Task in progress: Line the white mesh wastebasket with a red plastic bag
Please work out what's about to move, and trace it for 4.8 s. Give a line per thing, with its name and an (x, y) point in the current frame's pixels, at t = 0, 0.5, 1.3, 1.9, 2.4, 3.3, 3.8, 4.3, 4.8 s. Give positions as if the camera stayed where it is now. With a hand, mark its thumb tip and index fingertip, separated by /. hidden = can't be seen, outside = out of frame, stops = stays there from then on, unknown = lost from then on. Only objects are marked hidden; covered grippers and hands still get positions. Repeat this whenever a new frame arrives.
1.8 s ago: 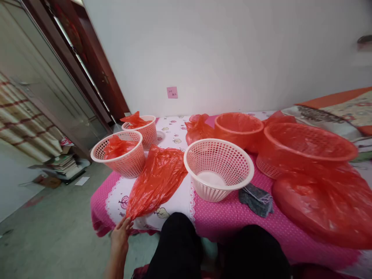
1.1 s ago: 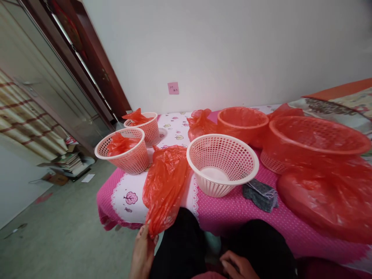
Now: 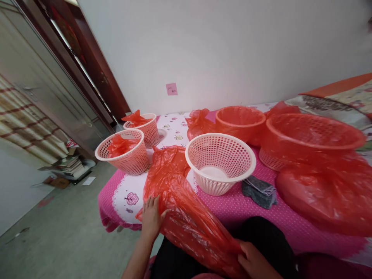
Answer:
red plastic bag: (196, 229) (204, 229) (209, 233) (208, 235) (205, 234) (205, 236) (200, 234) (195, 232) (197, 238)
left hand: (164, 209)/(161, 198) (166, 213)/(164, 208) (168, 208)/(166, 206) (162, 213)/(166, 216) unknown
right hand: (240, 260)/(221, 244) (254, 253)/(237, 241) (266, 250)/(257, 235) (266, 249)/(257, 236) (269, 249)/(259, 237) (269, 248)/(259, 236) (268, 239)/(264, 232) (277, 238)/(280, 247) (284, 244)/(288, 254)

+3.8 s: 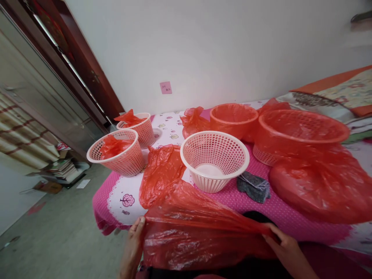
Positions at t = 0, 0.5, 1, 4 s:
red plastic bag: (196, 232) (192, 231) (194, 237) (169, 177)
left hand: (146, 217)/(149, 218) (141, 209)/(142, 205) (153, 201)/(151, 210) (149, 206)/(151, 187)
right hand: (263, 233)/(259, 226) (271, 231)/(274, 240) (277, 237)/(281, 246) (228, 148)/(226, 137)

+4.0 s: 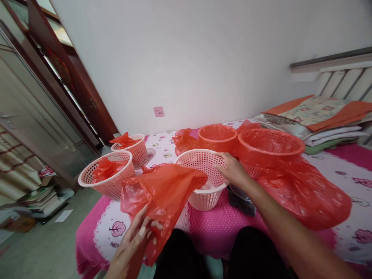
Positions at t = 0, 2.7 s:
red plastic bag: (163, 195) (212, 180)
white mesh wastebasket: (205, 180) (198, 171)
left hand: (143, 226)/(146, 207) (214, 232)/(226, 233)
right hand: (214, 164)/(212, 155) (276, 212)/(271, 204)

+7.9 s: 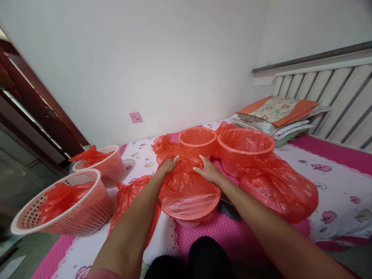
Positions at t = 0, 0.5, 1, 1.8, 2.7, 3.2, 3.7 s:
left hand: (179, 156)/(177, 162) (183, 167)/(185, 163) (173, 162)/(174, 154) (176, 164)/(171, 153) (175, 163)/(166, 156) unknown
right hand: (194, 168)/(200, 155) (194, 170)/(201, 157) (194, 172)/(200, 157) (195, 167)/(198, 155) (195, 168)/(194, 163) (199, 167)/(200, 169) (215, 175)/(209, 177)

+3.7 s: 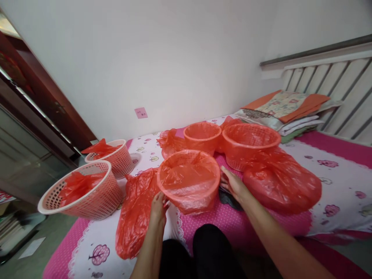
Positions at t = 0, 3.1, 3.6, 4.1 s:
right hand: (220, 168)/(214, 169) (215, 181)/(219, 167) (220, 180)/(217, 184) unknown

